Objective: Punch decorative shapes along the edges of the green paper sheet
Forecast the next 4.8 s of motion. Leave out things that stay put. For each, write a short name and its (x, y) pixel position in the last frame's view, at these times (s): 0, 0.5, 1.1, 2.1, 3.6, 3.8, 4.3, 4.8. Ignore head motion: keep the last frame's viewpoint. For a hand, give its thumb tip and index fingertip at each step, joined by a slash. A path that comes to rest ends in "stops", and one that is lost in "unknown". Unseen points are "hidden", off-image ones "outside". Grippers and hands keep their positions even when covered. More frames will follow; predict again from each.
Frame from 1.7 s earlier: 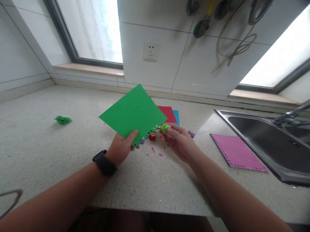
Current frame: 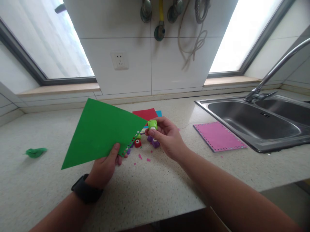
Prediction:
green paper sheet: (103, 132) (102, 134) (102, 133) (109, 130) (116, 131) stops
green craft punch: (153, 125) (153, 125) (153, 125) (149, 129) (144, 138) stops
left hand: (120, 142)/(123, 158) (119, 143)/(121, 161) (119, 142)/(122, 160) (122, 146)/(121, 157) (125, 148)/(125, 147) (125, 149)/(125, 147) (125, 149)/(125, 148) (125, 149)/(126, 150)
right hand: (148, 131)/(153, 124) (149, 130)/(153, 123) (149, 131)/(153, 124) (145, 131)/(145, 130) (141, 135)/(146, 139) stops

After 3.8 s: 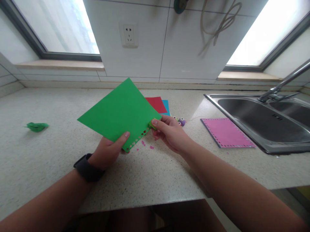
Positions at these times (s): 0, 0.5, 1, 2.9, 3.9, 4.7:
green paper sheet: (121, 115) (121, 114) (121, 114) (120, 115) (114, 109) (117, 110)
left hand: (130, 133)/(129, 132) (130, 133)/(129, 133) (130, 134)/(130, 135) (131, 134)/(131, 135) (127, 125)/(129, 134) (126, 127)/(128, 134)
right hand: (150, 120)/(154, 126) (150, 120)/(154, 127) (150, 121)/(154, 127) (150, 120)/(154, 126) (151, 124)/(155, 129) (150, 128)/(153, 128)

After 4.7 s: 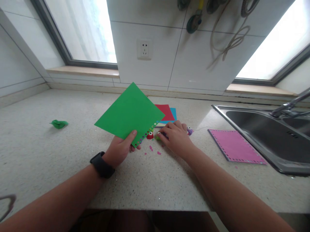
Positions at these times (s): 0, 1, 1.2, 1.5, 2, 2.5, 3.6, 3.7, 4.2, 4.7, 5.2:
green paper sheet: (130, 115) (131, 116) (132, 116) (131, 116) (123, 113) (127, 113) (127, 116) (127, 116) (122, 119) (120, 120) (123, 118)
red craft punch: (150, 135) (150, 135) (150, 135) (150, 135) (150, 135) (149, 141) (172, 118) (175, 117) (179, 121) (178, 123) (173, 121)
left hand: (137, 131)/(138, 138) (137, 130)/(138, 138) (138, 131)/(138, 138) (137, 130)/(138, 137) (132, 127)/(132, 133) (134, 128)/(134, 134) (136, 130)/(137, 140) (136, 131)/(137, 144) (136, 131)/(138, 148) (136, 132)/(138, 147) (136, 133)/(135, 148)
right hand: (158, 134)/(161, 135) (159, 134)/(162, 132) (158, 134)/(163, 131) (159, 132)/(162, 130) (154, 136)/(150, 130) (150, 144)/(148, 140) (169, 121)/(177, 119) (173, 120)/(179, 115) (172, 128)/(178, 118) (170, 133)/(177, 121) (168, 123)/(168, 120)

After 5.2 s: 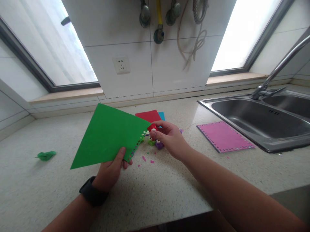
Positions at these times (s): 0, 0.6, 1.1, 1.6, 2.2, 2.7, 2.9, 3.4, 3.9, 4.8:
green paper sheet: (108, 135) (114, 134) (118, 134) (119, 134) (119, 134) (119, 134) (119, 134) (118, 134) (119, 134) hidden
red craft punch: (153, 129) (151, 130) (149, 136) (149, 138) (149, 137) (149, 137) (149, 137) (149, 137) (149, 138) (152, 138)
left hand: (124, 147)/(127, 162) (126, 149)/(127, 159) (128, 149)/(126, 153) (129, 149)/(127, 153) stops
right hand: (148, 132)/(150, 128) (150, 129)/(148, 131) (146, 132)/(150, 138) (146, 133)/(151, 139) (146, 133)/(152, 139) (146, 133)/(151, 139) (146, 133)/(151, 139) (146, 133)/(152, 139) (146, 133)/(152, 139) (146, 143)/(152, 140)

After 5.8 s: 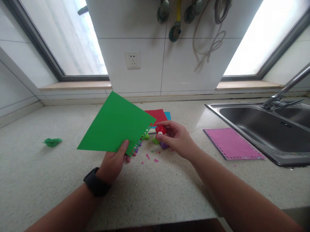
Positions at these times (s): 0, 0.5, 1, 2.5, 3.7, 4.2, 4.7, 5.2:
green paper sheet: (116, 126) (120, 124) (128, 127) (131, 130) (108, 124) (109, 125) (107, 125) (105, 127)
red craft punch: (160, 131) (155, 145) (153, 146) hidden hidden hidden (146, 150) (146, 150)
purple craft punch: (137, 150) (137, 150) (137, 150) (137, 150) (137, 150) (139, 161) (153, 134) (153, 138)
left hand: (129, 140)/(131, 150) (129, 139)/(128, 142) (133, 142)/(130, 138) (136, 149)/(135, 165) (121, 136)/(128, 153) (122, 136)/(128, 154) (121, 137)/(128, 155) (124, 140)/(129, 160)
right hand: (154, 137)/(156, 128) (153, 150)/(156, 144) (153, 147)/(153, 147) (150, 139)/(150, 137) (140, 154)/(133, 145) (143, 163)/(133, 159) (149, 140)/(155, 134) (148, 146)/(152, 134)

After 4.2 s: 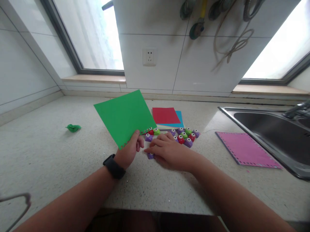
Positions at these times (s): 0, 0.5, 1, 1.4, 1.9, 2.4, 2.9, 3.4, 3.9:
green paper sheet: (126, 117) (125, 118) (123, 119) (122, 119) (122, 119) (125, 120) (129, 120) (131, 122) (132, 123)
purple craft punch: (151, 155) (167, 131) (168, 134) (167, 135) (166, 135) stops
left hand: (138, 129)/(142, 147) (137, 130)/(141, 147) (139, 133)/(142, 152) (140, 134)/(142, 153) (140, 134)/(142, 153) (142, 135)/(142, 154) (144, 138)/(143, 157) (145, 139)/(144, 157) (146, 139)/(144, 158)
right hand: (155, 156)/(146, 152) (164, 136)/(170, 131) (164, 140)/(167, 130) (163, 141)/(167, 133) (162, 141)/(167, 133) (162, 142)/(164, 133) (162, 140)/(161, 133) (164, 136)/(161, 136) (163, 137)/(162, 138)

